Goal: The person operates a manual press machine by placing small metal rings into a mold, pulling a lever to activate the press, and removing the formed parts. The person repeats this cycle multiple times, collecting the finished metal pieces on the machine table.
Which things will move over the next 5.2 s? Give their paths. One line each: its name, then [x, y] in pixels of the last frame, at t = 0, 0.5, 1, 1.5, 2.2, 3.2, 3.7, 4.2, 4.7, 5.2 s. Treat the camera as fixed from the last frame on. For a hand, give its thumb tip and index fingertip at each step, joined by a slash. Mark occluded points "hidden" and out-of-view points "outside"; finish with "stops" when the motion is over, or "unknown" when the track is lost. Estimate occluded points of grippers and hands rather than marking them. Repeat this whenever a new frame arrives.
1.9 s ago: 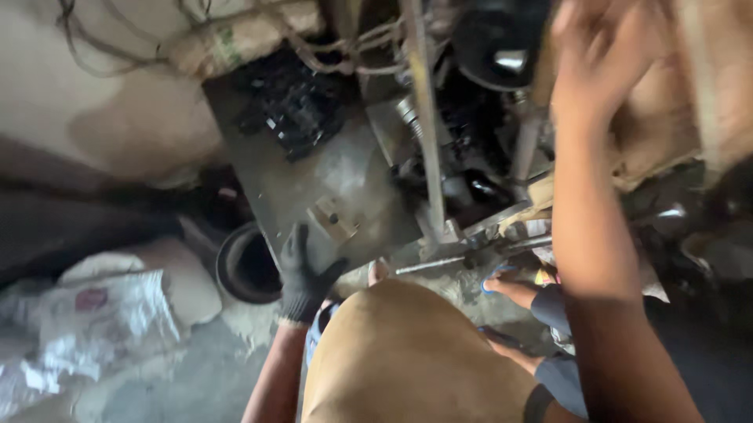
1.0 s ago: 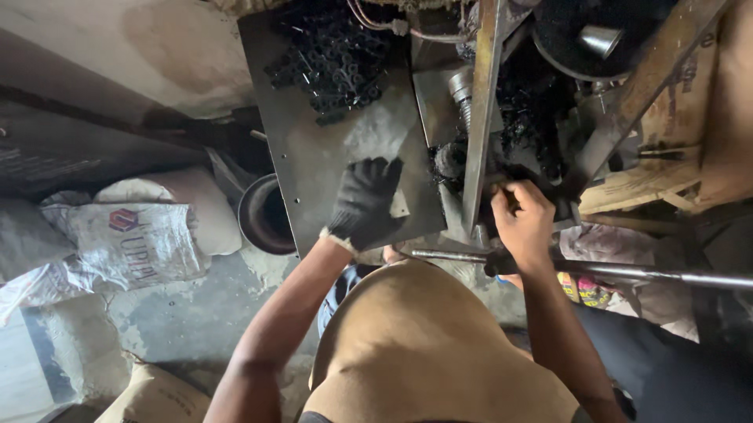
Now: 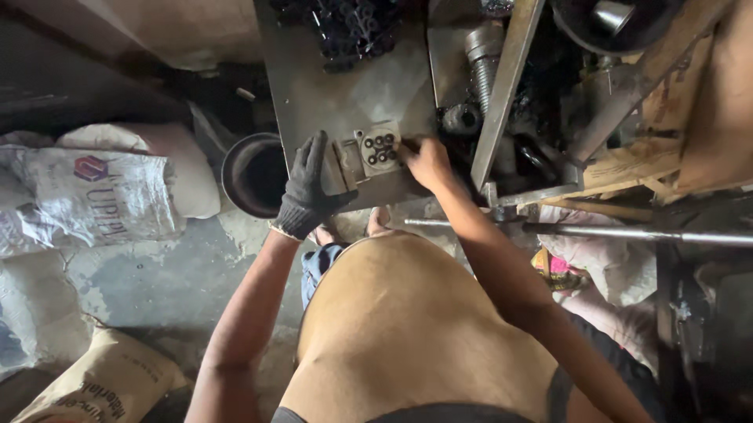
small metal mold: [366, 156] [363, 158] [361, 156] [360, 158] [369, 152] [438, 29] [464, 20] [458, 42] [474, 14] [474, 14]
black molded ring cluster: [380, 148] [381, 90] hidden hidden hidden hidden hidden hidden hidden hidden
long steel screw handle bar: [571, 230] [571, 230] [571, 230] [571, 230] [571, 230] [571, 230] [571, 230] [571, 230] [567, 219] [471, 234]
left hand: [355, 194]/[318, 134] [354, 197]/[313, 142] [355, 199]/[333, 150] [353, 195]/[322, 140] [380, 170]/[350, 140] [438, 32]/[430, 16] [465, 31]/[452, 31] [440, 72]/[437, 57] [348, 183]/[348, 168] [357, 194]/[361, 181]
right hand: [398, 144]/[403, 137] [399, 81]/[403, 84] [389, 98]/[386, 76] [403, 173]/[378, 134] [438, 178]/[442, 150] [516, 154]/[520, 151] [528, 150]/[531, 152] [542, 149]/[543, 142] [577, 231]/[610, 215] [461, 241]/[457, 230]

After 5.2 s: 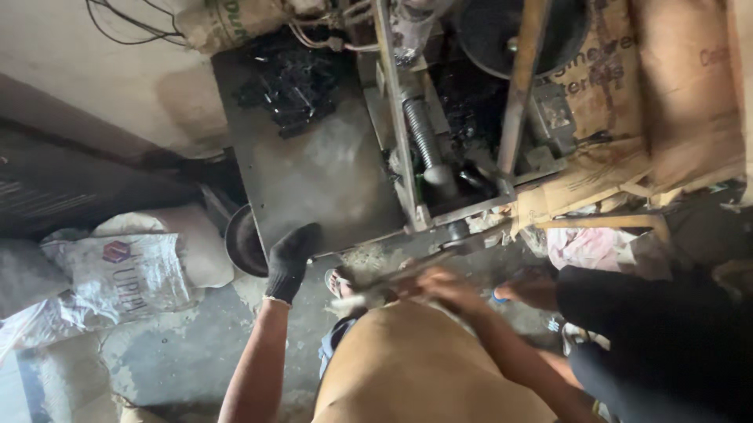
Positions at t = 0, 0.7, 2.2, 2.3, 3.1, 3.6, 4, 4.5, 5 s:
long steel screw handle bar: [429, 264] [495, 251] [451, 244] [448, 240] [452, 255] stops
press control lever: hidden hidden [597, 140] [592, 123] [553, 94] [554, 95] [555, 95] [557, 94] [561, 92]
left hand: [312, 241]/[315, 228] [396, 287]/[395, 272] [392, 265]/[389, 266] [390, 263]/[387, 263] [429, 275]/[414, 268] [429, 273]/[412, 271] stops
right hand: [419, 272]/[415, 261] [661, 195]/[654, 202] [609, 141]/[616, 130] [584, 123]/[590, 108] [553, 95]/[551, 84] [554, 94]/[550, 85] stops

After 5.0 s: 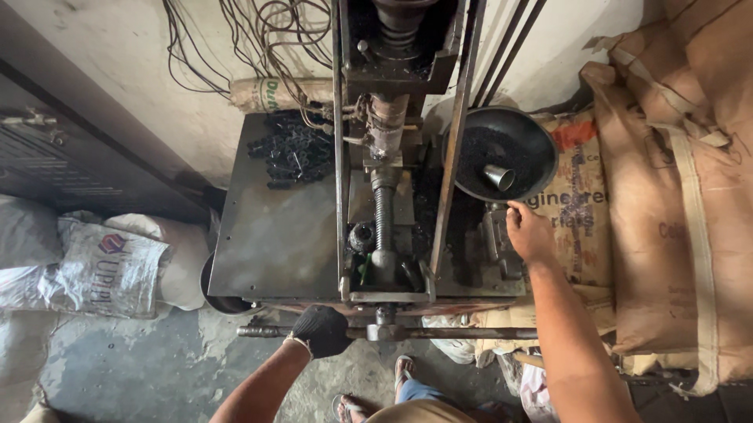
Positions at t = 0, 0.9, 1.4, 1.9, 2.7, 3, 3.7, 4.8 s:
long steel screw handle bar: [387, 333] [386, 332] [392, 328] [393, 338] [396, 322] [399, 326] [417, 333] [449, 343]
press control lever: [513, 210] [517, 213] [525, 215] [543, 215] [550, 264] [551, 270] hidden hidden
left hand: [351, 335]/[335, 336] [352, 337]/[340, 333] [355, 338]/[341, 336] [352, 342]/[343, 339] [349, 333]/[345, 326] [304, 337]/[294, 330] [306, 338]/[296, 336] [258, 280]/[267, 275]
right hand: [509, 211]/[509, 203] [515, 211]/[514, 204] [522, 208]/[520, 203] [546, 208]/[544, 196] [548, 262]/[548, 258] [548, 261]/[551, 258] [600, 296]/[587, 299] [334, 322]/[339, 321]

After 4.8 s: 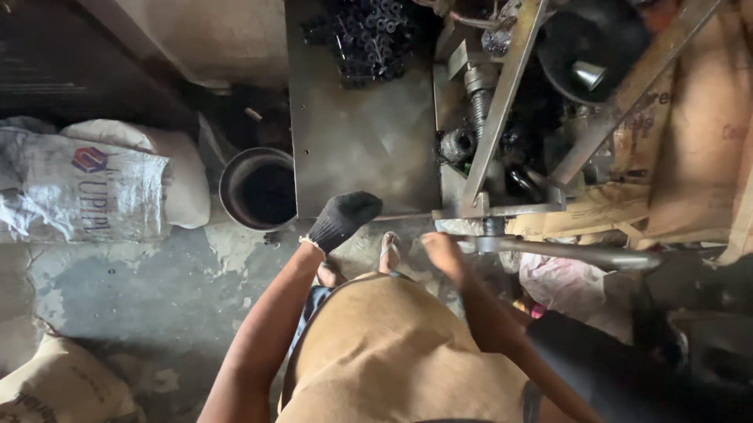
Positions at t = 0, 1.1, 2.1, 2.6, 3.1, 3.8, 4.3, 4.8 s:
small metal mold: [473, 56] [448, 106] [387, 143] [365, 176] [358, 177] [397, 174] [383, 170] [364, 169]
long steel screw handle bar: [535, 248] [559, 252] stops
left hand: [376, 211]/[378, 204] [467, 116]/[457, 90] [395, 151]/[383, 118] [384, 204]/[361, 173] [383, 196]/[350, 150] [409, 186]/[415, 129] [385, 189]/[369, 130] [357, 201]/[315, 142]
right hand: [418, 240]/[417, 238] [557, 77]/[553, 78] [493, 76]/[488, 76] unknown

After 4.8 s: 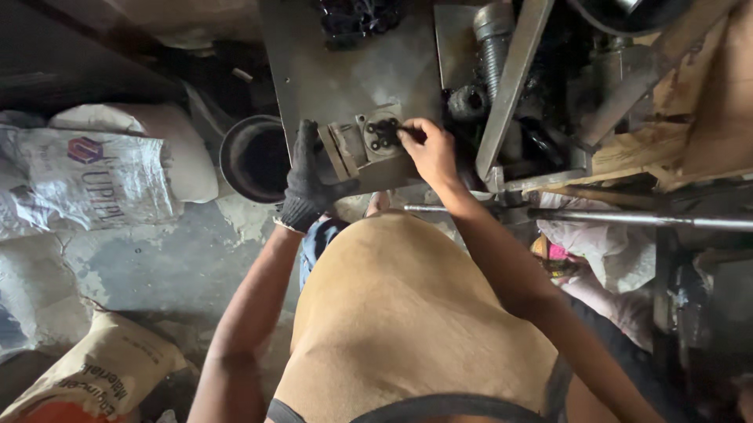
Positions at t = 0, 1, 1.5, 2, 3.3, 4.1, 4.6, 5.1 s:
small metal mold: [362, 142] [361, 151] [350, 148] [382, 134] [470, 9] [498, 3] stops
long steel screw handle bar: [576, 216] [576, 216] [576, 216] [576, 216] [576, 216] [582, 213] [503, 214] [569, 193]
left hand: [357, 185]/[304, 122] [365, 187]/[319, 133] [345, 177]/[323, 118] [391, 153]/[366, 125] [472, 18]/[457, 14] [399, 127]/[398, 110] [351, 183]/[352, 164] [421, 215]/[425, 196]
right hand: [403, 132]/[409, 126] [416, 156]/[380, 116] [375, 180]/[354, 126] [498, 168]/[504, 153] [543, 141]/[547, 150] [639, 226]/[650, 215] [463, 222]/[457, 207] [693, 181]/[698, 186]

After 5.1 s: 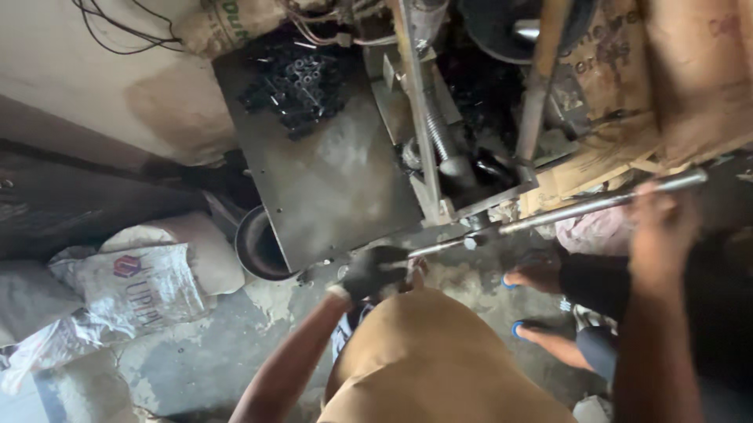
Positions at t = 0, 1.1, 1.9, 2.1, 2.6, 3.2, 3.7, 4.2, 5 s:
long steel screw handle bar: [541, 219] [483, 254] [451, 242] [450, 239] [459, 250] stops
press control lever: hidden hidden [600, 121] [571, 114] [576, 91] [578, 92] [579, 90] stops
left hand: [398, 271]/[400, 251] [393, 301]/[369, 295] [412, 274]/[406, 276] [410, 272]/[404, 274] [431, 284]/[417, 286] stops
right hand: [636, 189]/[646, 192] [640, 174]/[609, 178] [591, 124]/[595, 105] [567, 121]/[566, 103] [572, 89]/[568, 86] [575, 89]/[571, 86] [575, 88]/[572, 82] [576, 86]/[573, 78] [580, 83]/[576, 76]

